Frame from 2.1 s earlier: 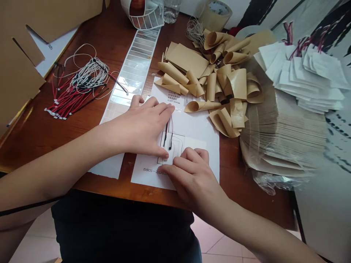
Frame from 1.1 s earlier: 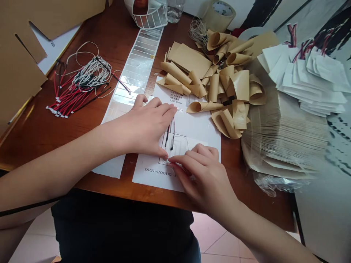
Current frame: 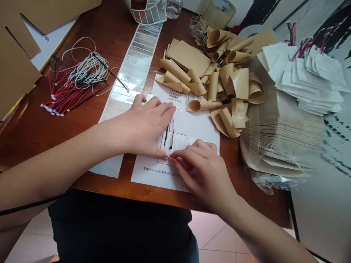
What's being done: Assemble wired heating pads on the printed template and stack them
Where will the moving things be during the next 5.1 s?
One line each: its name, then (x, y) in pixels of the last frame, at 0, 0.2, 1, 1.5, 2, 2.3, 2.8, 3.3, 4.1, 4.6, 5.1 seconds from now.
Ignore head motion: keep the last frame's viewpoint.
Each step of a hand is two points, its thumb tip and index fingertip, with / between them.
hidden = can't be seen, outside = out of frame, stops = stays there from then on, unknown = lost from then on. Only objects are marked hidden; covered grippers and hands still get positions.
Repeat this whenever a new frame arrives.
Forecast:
left hand: (170, 154)/(178, 111) (169, 154)/(177, 112) (167, 156)/(177, 111) (168, 153)/(176, 109) (170, 157)/(176, 109) (168, 156)/(175, 109) (168, 154)/(180, 111) (169, 155)/(184, 116) (165, 154)/(180, 114) stops
right hand: (174, 156)/(171, 161) (174, 155)/(171, 160) (173, 154)/(170, 159) (176, 153)/(172, 155) (175, 152)/(174, 156) (174, 151)/(174, 155) (173, 150)/(172, 155) (182, 155)/(173, 161) (179, 159)/(172, 165) (177, 160)/(175, 169) (177, 161)/(174, 169)

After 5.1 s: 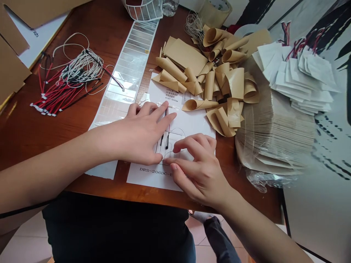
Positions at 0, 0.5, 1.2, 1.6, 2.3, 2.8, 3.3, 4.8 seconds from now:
white heating wire with red and black leads: (166, 145) (166, 145) (166, 141) (166, 140) (168, 139) (166, 138) (168, 137) (163, 138)
left hand: (161, 155)/(175, 115) (165, 156)/(175, 112) (167, 157)/(169, 109) (165, 159)/(169, 109) (166, 136)/(169, 109) (160, 120)/(167, 111) (162, 113)/(166, 114) (168, 120)/(166, 114)
right hand: (173, 161)/(170, 169) (180, 139)/(176, 124) (166, 144)/(175, 148) (164, 144)/(172, 153) (175, 142)/(179, 145) (176, 145)/(163, 141) (176, 143)/(172, 150) (171, 146)/(166, 154)

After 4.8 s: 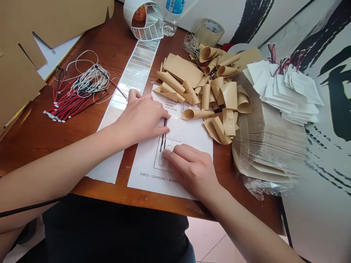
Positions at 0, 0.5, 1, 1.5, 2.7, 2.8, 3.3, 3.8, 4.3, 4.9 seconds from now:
left hand: (168, 127)/(166, 122) (170, 135)/(166, 123) (169, 144)/(166, 124) (167, 146)/(168, 122) (166, 142)/(168, 122) (166, 141)/(167, 122) (166, 142)/(168, 121) (165, 147)/(168, 122) (165, 138)/(167, 121) (162, 135)/(167, 121)
right hand: (171, 152)/(166, 160) (171, 153)/(167, 160) (172, 157)/(168, 160) (181, 153)/(171, 154) (183, 139)/(174, 137) (184, 138)/(175, 138) (187, 137)/(181, 140) (188, 138)/(179, 141) (171, 149)/(166, 152) (169, 148)/(165, 153)

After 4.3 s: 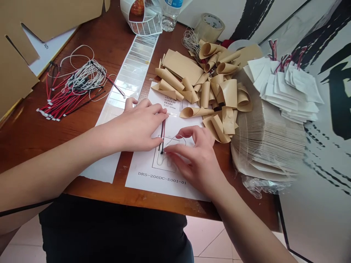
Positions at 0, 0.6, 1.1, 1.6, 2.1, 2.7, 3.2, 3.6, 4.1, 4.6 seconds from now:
left hand: (163, 137)/(166, 120) (161, 134)/(166, 119) (162, 133)/(166, 120) (161, 133)/(166, 119) (161, 134)/(166, 119) (161, 134)/(166, 118) (160, 133)/(166, 119) (161, 134)/(165, 119) (160, 127)/(165, 120) (166, 131)/(165, 120)
right hand: (170, 149)/(164, 151) (167, 148)/(163, 152) (166, 151)/(163, 156) (165, 149)/(163, 153) (165, 148)/(163, 151) (172, 148)/(165, 150) (167, 150)/(162, 155) (169, 148)/(166, 153) (170, 151)/(165, 157) (167, 151)/(163, 161)

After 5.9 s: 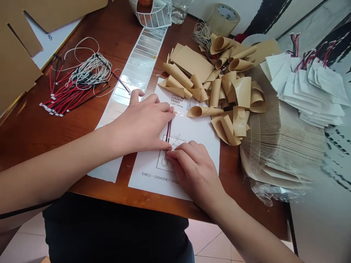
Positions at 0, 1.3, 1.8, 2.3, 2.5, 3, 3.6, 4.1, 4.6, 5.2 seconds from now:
left hand: (170, 142)/(172, 120) (170, 150)/(173, 118) stops
right hand: (172, 154)/(168, 160) (179, 139)/(176, 141) (178, 143)/(173, 146) (179, 140)/(177, 145) (182, 140)/(177, 145) (178, 141)/(181, 141) (183, 138)/(183, 146) (182, 138)/(178, 140) (173, 143)/(173, 145) (172, 143)/(170, 147)

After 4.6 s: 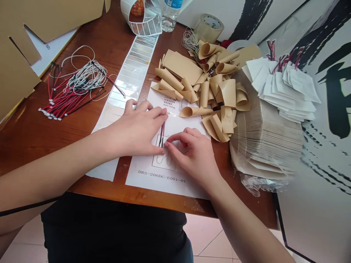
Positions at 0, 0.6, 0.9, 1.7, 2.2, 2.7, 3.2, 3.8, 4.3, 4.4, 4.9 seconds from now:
left hand: (165, 147)/(166, 119) (166, 146)/(166, 119) (165, 146)/(166, 119) (166, 138)/(167, 117) (165, 138)/(166, 118) (165, 138)/(167, 116) (169, 132)/(167, 119) (169, 134)/(167, 120) stops
right hand: (167, 142)/(167, 144) (166, 142)/(164, 146) (165, 142)/(163, 146) (174, 138)/(168, 142) (184, 127)/(181, 124) (178, 136)/(172, 138) (176, 146)/(170, 151) (175, 144)/(167, 146) (176, 143)/(166, 146) (176, 143)/(166, 146) (179, 142)/(169, 146)

